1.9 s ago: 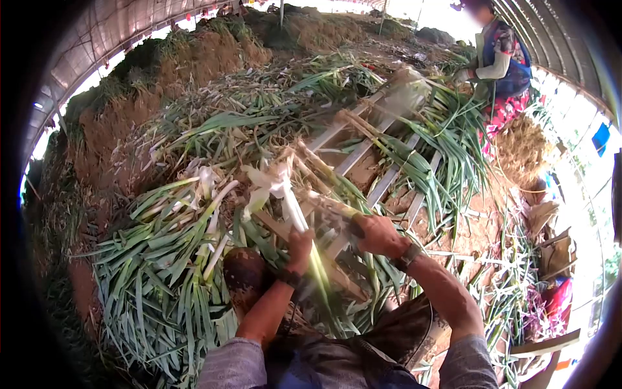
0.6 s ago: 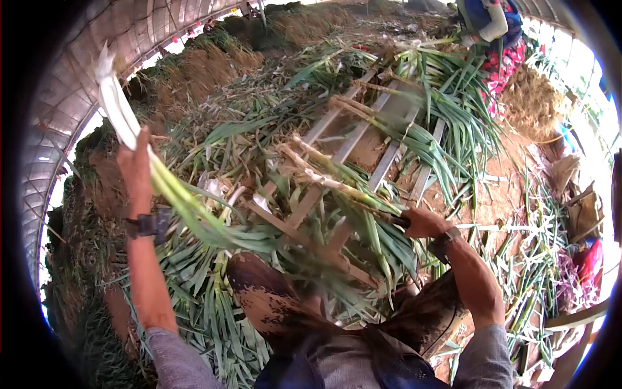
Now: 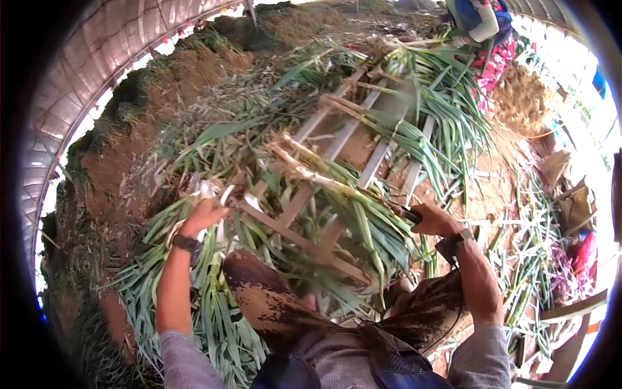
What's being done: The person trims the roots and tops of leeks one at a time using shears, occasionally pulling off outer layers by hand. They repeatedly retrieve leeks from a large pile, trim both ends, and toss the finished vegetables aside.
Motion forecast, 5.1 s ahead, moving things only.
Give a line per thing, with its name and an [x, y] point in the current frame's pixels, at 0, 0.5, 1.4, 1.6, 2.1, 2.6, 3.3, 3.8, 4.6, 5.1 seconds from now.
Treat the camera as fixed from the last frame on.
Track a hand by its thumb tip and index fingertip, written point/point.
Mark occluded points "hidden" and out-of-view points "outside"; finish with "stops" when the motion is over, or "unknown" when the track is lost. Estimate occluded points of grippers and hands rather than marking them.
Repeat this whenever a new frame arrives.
dark-handled trimming tool: [404, 212] [415, 229] [422, 224] [422, 231] [400, 231] [397, 237] [402, 243] [397, 236] [402, 248] [405, 245]
peeled white-stemmed leeks: [212, 245] [225, 288] stops
leek with white stalk: [350, 193] [358, 198] [345, 193] [323, 187] [324, 199] [330, 208] [336, 211] [352, 220] stops
left hand: [224, 208]/[222, 209] [345, 188]/[345, 192] [323, 167]/[325, 169] [293, 162]/[297, 162] [304, 171]/[310, 172] [313, 196]/[313, 182] [319, 180]/[319, 185] [339, 190]/[338, 194] stops
right hand: [413, 227]/[415, 218] [425, 238]/[423, 231] [429, 240]/[430, 232] [431, 245]/[429, 236] [415, 235]/[411, 227] [416, 246]/[412, 239] [417, 245]/[419, 244] [412, 245]/[411, 240] [417, 249]/[416, 249] [422, 254]/[419, 247]

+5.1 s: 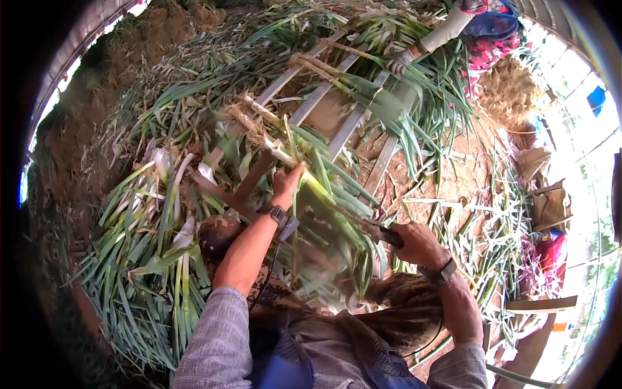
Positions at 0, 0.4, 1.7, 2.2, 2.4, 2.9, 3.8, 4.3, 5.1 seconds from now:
dark-handled trimming tool: [378, 231] [383, 223] [374, 212] [392, 166] [332, 195] [352, 214] [340, 201] [342, 193] [340, 199]
leek with white stalk: [317, 191] [320, 200] [326, 188] [340, 198] [333, 215] [298, 195] [285, 198] [287, 197] [297, 201]
left hand: [301, 162]/[299, 164] [315, 189]/[306, 187] [312, 168]/[318, 166] [338, 193]/[339, 192] [331, 198]/[337, 195] [284, 163]/[294, 164] [266, 154]/[279, 159] [270, 157]/[288, 169] [282, 168]/[295, 171]
right hand: [396, 243]/[394, 234] [398, 238]/[396, 227] [387, 224]/[386, 215] [385, 190]/[388, 182] [356, 202]/[350, 192] [369, 220]/[369, 212] [360, 207]/[346, 194] [351, 203]/[351, 190] [353, 207]/[356, 199]

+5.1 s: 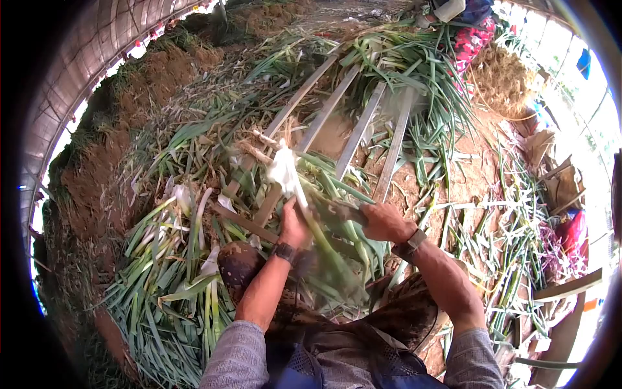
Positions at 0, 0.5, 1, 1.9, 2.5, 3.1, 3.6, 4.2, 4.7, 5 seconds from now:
dark-handled trimming tool: [347, 212] [352, 208] [345, 213] [349, 209] [344, 213] [341, 211] [337, 221] [355, 213] [360, 208] [361, 207]
leek with white stalk: [310, 220] [301, 224] [300, 219] [307, 230] [299, 231] [301, 228] [302, 227] [125, 185] [177, 246] [177, 246]
leek with brownish stalk: [316, 191] [316, 191] [316, 191] [316, 191] [316, 191] [316, 191] [316, 191] [316, 191] [316, 191] [303, 182]
left hand: [293, 191]/[305, 193] [281, 189]/[298, 202] [276, 190]/[300, 197] [296, 201]/[307, 210] [287, 204]/[294, 220] [279, 203]/[295, 211] [282, 201]/[296, 209] [122, 137]/[128, 152] [257, 167]/[260, 171] [289, 175]/[291, 180]
right hand: [359, 217]/[361, 210] [365, 216]/[357, 206] [357, 215]/[356, 206] [365, 218]/[364, 209] [357, 223]/[356, 214] [354, 219]/[353, 212] [359, 226]/[360, 223] [378, 218]/[374, 214] [377, 216]/[373, 210] [377, 216]/[373, 209]

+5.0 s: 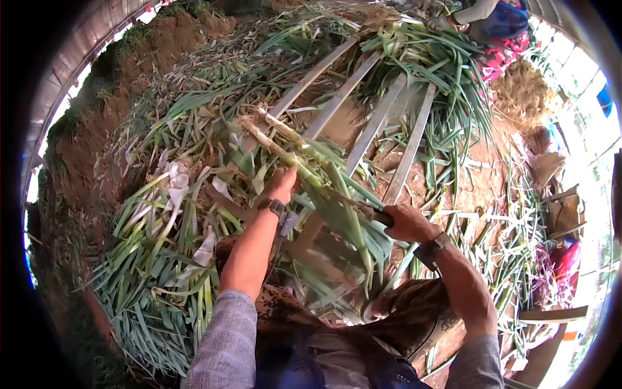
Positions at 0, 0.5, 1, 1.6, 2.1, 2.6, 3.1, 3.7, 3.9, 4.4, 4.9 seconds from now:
dark-handled trimming tool: [372, 213] [381, 232] [370, 241] [359, 232] [370, 242] [361, 229] [370, 241] [380, 246] [383, 240] [362, 251] [365, 253]
leek with brownish stalk: [311, 178] [312, 202] [312, 209] [308, 206] [314, 210] [310, 203] [328, 208] [330, 211] [311, 212] [304, 213] [299, 215]
left hand: [294, 163]/[295, 168] [308, 192]/[312, 192] [305, 194]/[308, 195] [304, 192]/[307, 197] [310, 196]/[311, 196] [312, 199]/[309, 199] [319, 202]/[319, 203] [325, 186]/[326, 185] [297, 172]/[305, 168] [307, 189]/[304, 185] [296, 193]/[297, 195]
right hand: [388, 225]/[384, 216] [401, 240]/[396, 235] [391, 251]/[389, 242] [379, 242]/[372, 234] [390, 252]/[388, 243] [373, 237]/[374, 232] [386, 245]/[389, 241] [394, 258]/[393, 247] [395, 255]/[395, 243] [389, 262]/[384, 250] [387, 266]/[386, 254]

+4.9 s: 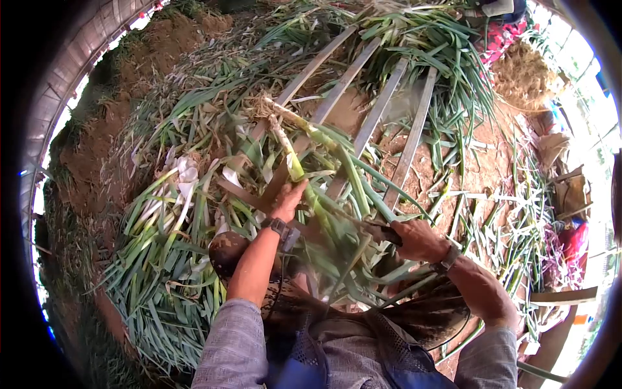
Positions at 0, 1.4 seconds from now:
dark-handled trimming tool: [377, 231] [361, 219]
left hand: [306, 177]/[306, 180] [302, 195]/[304, 193]
right hand: [399, 243]/[397, 231] [379, 227]/[381, 225]

